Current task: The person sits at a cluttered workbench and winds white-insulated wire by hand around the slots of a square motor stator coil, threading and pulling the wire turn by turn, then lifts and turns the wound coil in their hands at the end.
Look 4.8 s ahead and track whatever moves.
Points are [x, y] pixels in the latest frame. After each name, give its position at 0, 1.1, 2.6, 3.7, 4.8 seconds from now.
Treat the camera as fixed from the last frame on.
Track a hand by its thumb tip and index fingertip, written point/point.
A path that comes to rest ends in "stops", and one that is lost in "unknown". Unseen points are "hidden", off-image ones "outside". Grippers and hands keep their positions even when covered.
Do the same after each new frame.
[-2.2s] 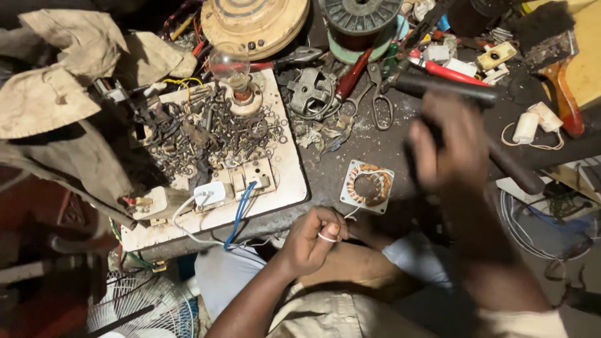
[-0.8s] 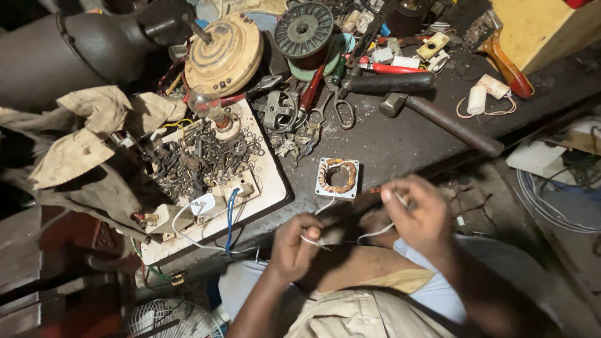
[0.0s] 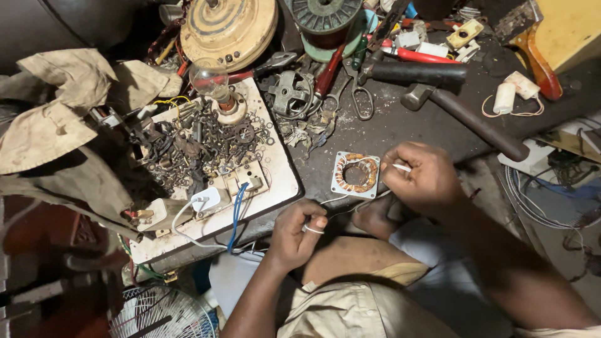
length of white wire: [349, 210] [326, 208] [335, 216] [335, 221] [315, 205]
left hand: [322, 217]/[319, 213] [331, 232]/[325, 224] [346, 247]/[336, 233] [338, 218]/[329, 208] [349, 205]/[350, 194]
right hand: [388, 168]/[389, 164] [386, 172]/[387, 164] [373, 163]/[380, 159] [363, 175]/[368, 171] [358, 259]/[346, 245]

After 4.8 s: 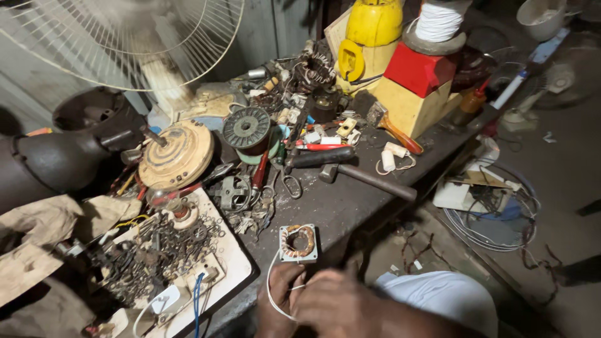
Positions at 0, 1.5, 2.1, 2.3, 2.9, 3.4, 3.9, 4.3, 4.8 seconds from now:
length of white wire: [269, 286] [282, 324] [278, 323] [278, 325] outside outside outside [269, 337] [307, 297]
left hand: [302, 279]/[300, 268] outside/[304, 298] outside/[300, 303] outside/[301, 303] outside/[311, 306] outside/[314, 311] outside/[315, 320] outside/[329, 315] [313, 332]/[308, 313]
right hand: [316, 327]/[301, 315] [345, 311]/[348, 290] [304, 275]/[311, 278] [322, 291]/[335, 295] [311, 296]/[314, 282] [308, 293]/[318, 294] [295, 281]/[298, 278] [331, 321]/[327, 313] outside/[347, 337]

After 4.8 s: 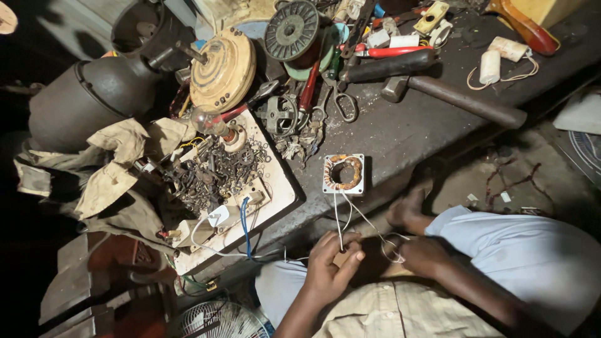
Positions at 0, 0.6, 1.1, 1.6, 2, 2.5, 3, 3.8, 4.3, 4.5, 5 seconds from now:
length of white wire: [362, 218] [343, 236] [352, 238] [345, 237] [353, 234] [348, 218] [367, 228] [379, 234] [371, 222] [354, 209] [358, 210]
left hand: [360, 254]/[356, 237] [370, 305]/[357, 259] [375, 299]/[374, 264] [339, 218]/[342, 202] [336, 210]/[335, 201] [335, 208]/[335, 201] [345, 207]/[344, 199] [340, 181]/[336, 176] [342, 182]/[328, 177] stops
right hand: [401, 262]/[402, 257] [356, 232]/[361, 213] [358, 256]/[356, 243] [349, 270]/[347, 259] [369, 236]/[370, 222] [350, 214]/[354, 208] [376, 252]/[381, 246] [391, 259]/[386, 244] [366, 229]/[372, 219] [355, 215]/[363, 210] [362, 220]/[368, 219]

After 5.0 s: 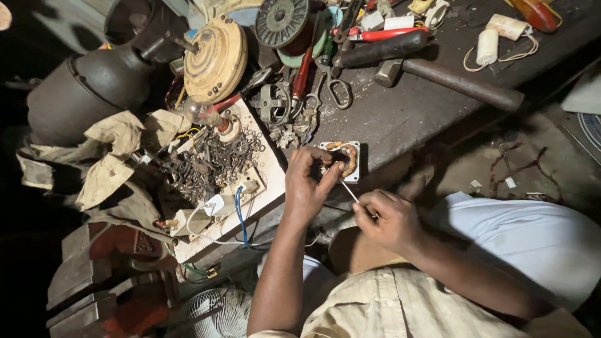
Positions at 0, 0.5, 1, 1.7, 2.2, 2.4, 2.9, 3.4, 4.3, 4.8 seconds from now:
square motor stator with copper coil: [341, 161] [342, 162] [343, 162] [350, 159] [350, 145] [351, 145] [352, 152] [346, 160] stops
length of white wire: [353, 196] [367, 213] [374, 217] [381, 221] [377, 219] [374, 220] [370, 224] [369, 229] [367, 228] [358, 226]
left hand: [340, 167]/[326, 161] [340, 166]/[326, 161] [344, 191]/[324, 164] [374, 184]/[319, 141] [377, 162]/[314, 122] [379, 164]/[318, 124] [374, 178]/[322, 135] [365, 192]/[319, 154] [356, 203]/[353, 192] [356, 200]/[351, 190]
right hand: [357, 206]/[363, 205] [381, 235]/[388, 235] [385, 234]/[387, 234] [390, 235]/[392, 235] [385, 220]/[388, 219] [382, 224]/[384, 223] [380, 235]/[383, 234] [377, 245]/[383, 244] [415, 202]/[409, 197] [362, 197]/[358, 185]

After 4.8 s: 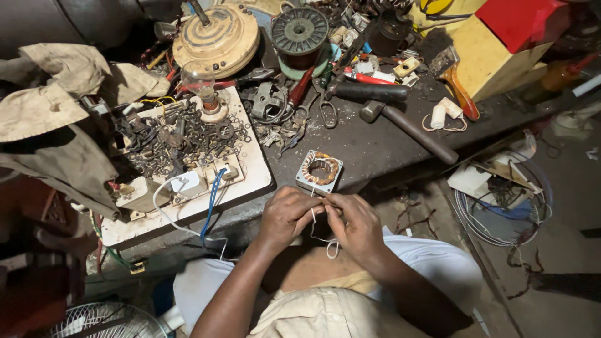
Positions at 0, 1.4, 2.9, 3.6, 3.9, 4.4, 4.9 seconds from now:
length of white wire: [319, 235] [332, 204] [327, 205] [315, 204] stops
left hand: [320, 211]/[319, 201] [322, 208]/[323, 196] [324, 209]/[321, 196] [326, 201]/[303, 169] stops
right hand: [329, 207]/[330, 195] [353, 158]/[356, 156] [341, 160]/[344, 160] [344, 159]/[349, 159] [345, 161]/[350, 161] [346, 164]/[353, 165] [337, 161]/[340, 158]

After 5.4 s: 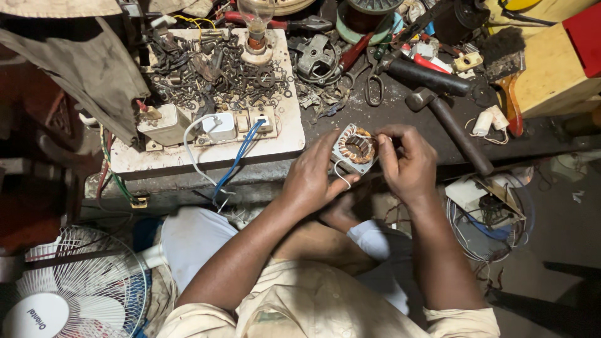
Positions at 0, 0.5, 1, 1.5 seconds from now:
square motor stator with copper coil: [356, 148] [359, 150] [354, 164] [337, 175]
length of white wire: [343, 178] [362, 186] [348, 207] [340, 199]
left hand: [358, 179]/[334, 127] [367, 181]/[340, 125] [350, 193]/[327, 147] [331, 199]/[308, 167]
right hand: [383, 135]/[385, 133] [394, 161]/[398, 158] [373, 209]/[382, 211] [353, 210]/[367, 211]

